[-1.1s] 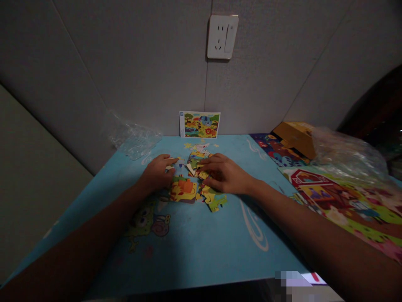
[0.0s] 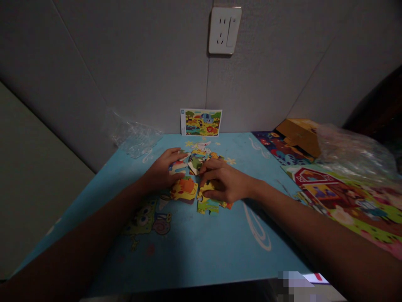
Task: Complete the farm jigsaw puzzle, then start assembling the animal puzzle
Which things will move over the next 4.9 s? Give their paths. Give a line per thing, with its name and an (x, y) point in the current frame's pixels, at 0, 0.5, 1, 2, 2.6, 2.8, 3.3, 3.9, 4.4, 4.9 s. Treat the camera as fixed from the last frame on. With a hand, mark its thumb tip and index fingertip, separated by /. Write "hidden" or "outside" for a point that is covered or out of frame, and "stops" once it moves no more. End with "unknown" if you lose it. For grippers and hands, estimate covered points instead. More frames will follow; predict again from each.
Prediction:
left hand: (183, 173)/(186, 155) (185, 171)/(181, 157) (193, 186)/(195, 165) (193, 187)/(195, 174) (191, 180)/(195, 171) (190, 173)/(195, 171) (188, 168)/(191, 168) (180, 162)/(185, 160) (194, 196)/(200, 171) (194, 191)/(199, 167)
right hand: (205, 197)/(201, 190) (208, 173)/(203, 164) (203, 183)/(193, 169) (203, 180)/(199, 171) (199, 175)/(198, 168) (200, 169)/(199, 170) (204, 164)/(203, 165) (209, 213)/(201, 189) (210, 206)/(201, 180) (202, 184)/(198, 176)

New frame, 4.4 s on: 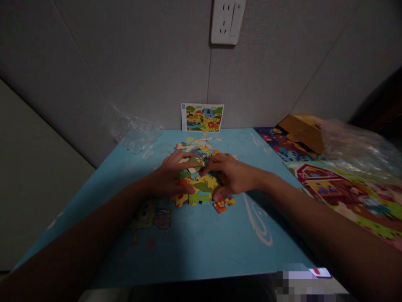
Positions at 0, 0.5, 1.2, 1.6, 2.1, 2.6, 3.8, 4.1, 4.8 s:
pile of animal puzzle pieces: (200, 179) (199, 177) (203, 174) (203, 175) (202, 177) (196, 178) (207, 169) (210, 165) (212, 159)
dark blue and cream puzzle piece: hidden hidden hidden hidden hidden (180, 162) (177, 202) (183, 189) (192, 172)
left hand: (194, 192)/(201, 166) (195, 187)/(200, 163) (180, 170)/(187, 157) (189, 173)/(189, 157) (192, 177)/(196, 160) (185, 167)/(182, 162) (186, 191)/(187, 200) unknown
right hand: (211, 201)/(202, 175) (203, 179)/(199, 171) (234, 154)/(227, 151) (219, 164)/(215, 160) (208, 173)/(203, 160) (201, 188)/(195, 172) (221, 157)/(202, 160) (233, 198)/(215, 201) (215, 188)/(203, 178)

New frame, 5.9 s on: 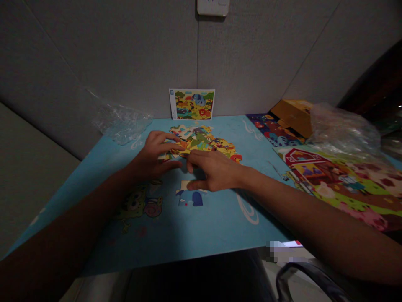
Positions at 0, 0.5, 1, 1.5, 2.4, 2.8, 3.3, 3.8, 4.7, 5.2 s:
pile of animal puzzle pieces: (200, 143) (193, 140) (188, 141) stops
dark blue and cream puzzle piece: (190, 195) (190, 195) (189, 192) (188, 190) (185, 181) stops
green tree and sky puzzle piece: hidden hidden (164, 153) (160, 150) (185, 161) (188, 158) (186, 160) (183, 161) (183, 162) (182, 154)
left hand: (183, 165)/(183, 149) (182, 194)/(190, 160) (182, 164)/(168, 137) (170, 155)/(157, 145) (180, 156)/(180, 162) (184, 161)/(185, 149) (183, 161)/(184, 149) (181, 158)/(185, 148) (180, 156)/(186, 150) (176, 151)/(180, 143)
right hand: (188, 188)/(190, 174) (205, 156)/(217, 158) (196, 209)/(185, 186) (199, 202)/(182, 190) (192, 157)/(205, 165) (194, 153)/(206, 162) (193, 156)/(207, 164) (192, 160)/(205, 167) (193, 163)/(204, 168) (194, 153)/(202, 162)

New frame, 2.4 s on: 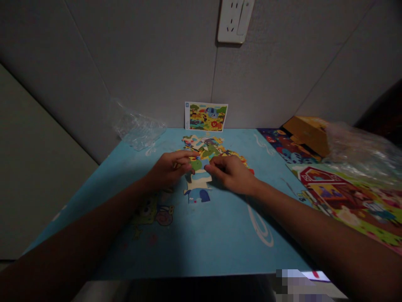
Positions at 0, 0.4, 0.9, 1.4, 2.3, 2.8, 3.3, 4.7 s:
green tree and sky puzzle piece: (199, 170) (202, 168) (200, 170) (197, 171) (197, 171) (196, 163) (171, 144) (174, 164)
left hand: (194, 165)/(194, 171) (198, 170)/(199, 158) (197, 170)/(199, 159) (196, 167)/(199, 158) (195, 166)/(200, 160) (190, 160)/(194, 152) (166, 145)/(164, 138) (180, 168)/(179, 150)
right hand: (205, 167)/(217, 176) (208, 163)/(219, 173) (207, 166)/(219, 176) (205, 171)/(218, 178) (206, 173)/(216, 179) (207, 164)/(215, 172) (212, 159)/(217, 168) (211, 162)/(214, 171)

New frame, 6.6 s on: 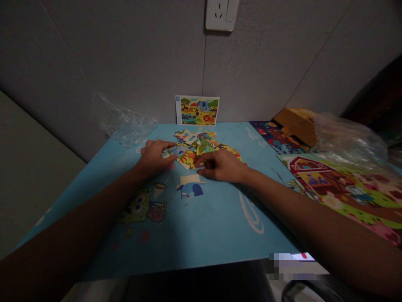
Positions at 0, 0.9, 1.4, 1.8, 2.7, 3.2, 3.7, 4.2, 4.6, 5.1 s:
light blue elephant puzzle piece: (177, 152) (173, 150) (173, 148) (193, 173) (201, 182) (205, 185) (186, 151) (167, 148) hidden hidden
left hand: (176, 156)/(175, 145) (172, 154)/(168, 141) (172, 154)/(164, 145) (191, 163)/(193, 150) (190, 195)/(199, 167) (188, 197)/(195, 178) (180, 149)/(178, 155) (171, 151)/(168, 144) (187, 168)/(188, 154) (188, 166)/(190, 154)
right hand: (202, 172)/(196, 166) (203, 162)/(200, 162) (203, 163)/(200, 164) (195, 162)/(196, 158) (204, 179)/(202, 172) (208, 177)/(217, 173) (205, 150)/(209, 154) (209, 154)/(209, 146) (203, 162)/(199, 149) (199, 166)/(195, 150)

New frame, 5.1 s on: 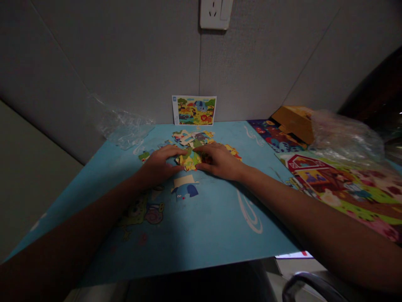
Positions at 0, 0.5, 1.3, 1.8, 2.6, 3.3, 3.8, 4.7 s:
dark blue and cream puzzle piece: (185, 186) (185, 186) (185, 186) (185, 186) (185, 186) (185, 186) (186, 188) (184, 175)
stack of yellow-green puzzle pieces: (188, 159) (189, 157) (188, 150) (179, 149) (166, 148) stops
left hand: (185, 167)/(188, 154) (189, 166)/(191, 145) (187, 159)/(186, 154) unknown
right hand: (197, 166)/(193, 151) (196, 165)/(190, 147) (193, 160)/(192, 136) (201, 157)/(208, 139) (200, 161)/(201, 143) (206, 159)/(210, 154) (206, 167)/(200, 155) (200, 177)/(201, 160)

